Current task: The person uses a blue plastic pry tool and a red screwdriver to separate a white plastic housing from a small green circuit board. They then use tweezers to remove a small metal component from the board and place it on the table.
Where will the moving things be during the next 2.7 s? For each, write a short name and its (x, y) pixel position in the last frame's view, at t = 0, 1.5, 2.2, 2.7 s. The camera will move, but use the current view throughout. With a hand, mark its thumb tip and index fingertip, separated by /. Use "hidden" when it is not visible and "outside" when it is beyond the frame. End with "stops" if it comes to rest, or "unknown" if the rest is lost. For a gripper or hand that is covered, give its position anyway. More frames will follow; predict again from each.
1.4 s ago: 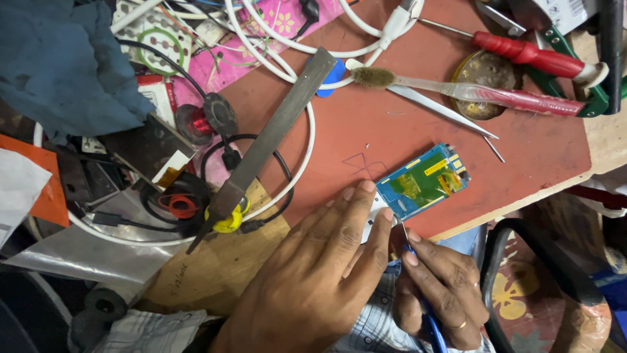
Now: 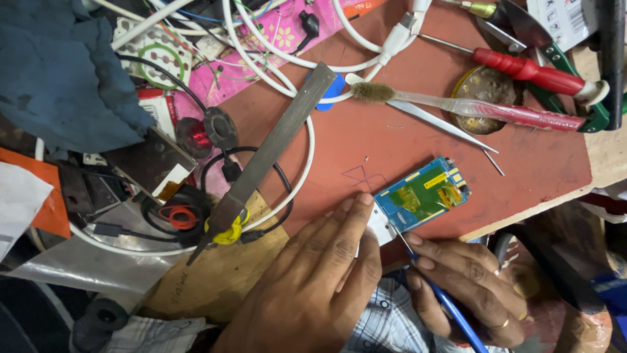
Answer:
blue-handled pry tool with metal tip: (440, 294) (437, 292) (423, 292) (421, 293)
left hand: (363, 273)/(362, 235) (360, 274)/(370, 220) (362, 276)/(368, 216) (365, 274)/(367, 215)
right hand: (413, 264)/(432, 255) (413, 258)/(435, 255) (395, 270)/(419, 253) (391, 269)/(417, 256)

